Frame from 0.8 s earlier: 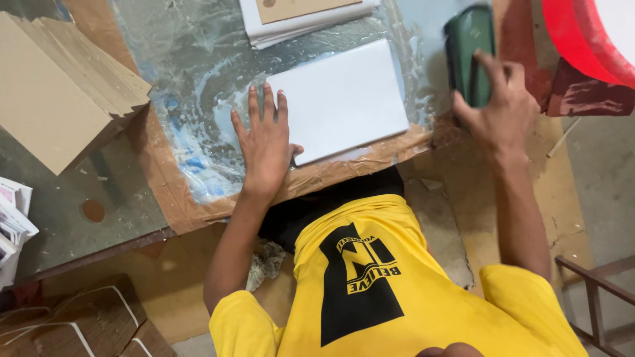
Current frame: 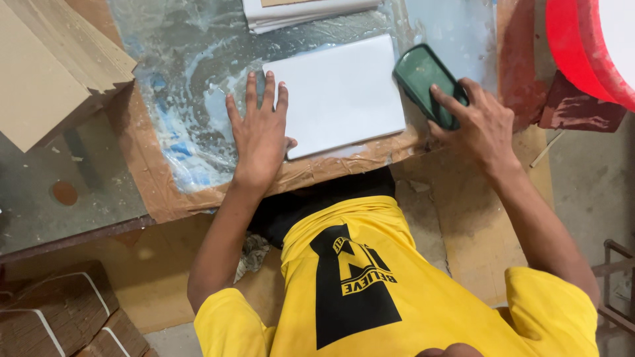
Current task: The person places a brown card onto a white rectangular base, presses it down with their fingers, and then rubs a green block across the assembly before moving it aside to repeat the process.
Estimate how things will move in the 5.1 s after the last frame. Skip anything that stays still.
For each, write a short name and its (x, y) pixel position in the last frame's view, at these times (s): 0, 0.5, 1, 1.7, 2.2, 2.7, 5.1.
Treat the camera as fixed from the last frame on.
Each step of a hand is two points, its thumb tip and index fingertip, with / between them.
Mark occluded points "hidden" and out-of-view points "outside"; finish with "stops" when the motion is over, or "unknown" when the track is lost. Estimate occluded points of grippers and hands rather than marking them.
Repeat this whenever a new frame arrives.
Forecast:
green scrub brush: (431, 85) (440, 28) outside (395, 32) (494, 36) (451, 3) hidden
right hand: (434, 125)/(434, 90) (442, 50)/(449, 15) outside (407, 58)/(399, 23) (501, 57)/(509, 24) (456, 44)/(466, 14) unknown

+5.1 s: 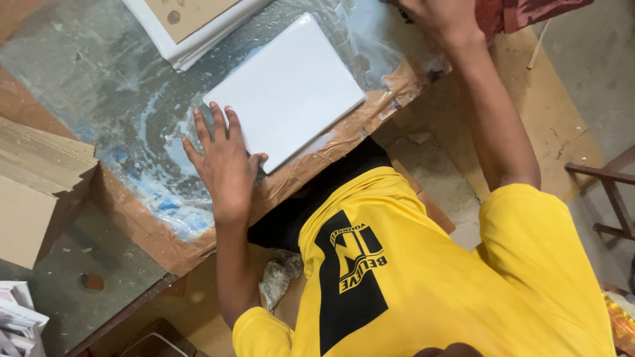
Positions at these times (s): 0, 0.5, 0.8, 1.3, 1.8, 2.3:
glue-smeared glossy card: (541, 11) (539, 18) (551, 57) (465, 101) (455, 93) (475, 60)

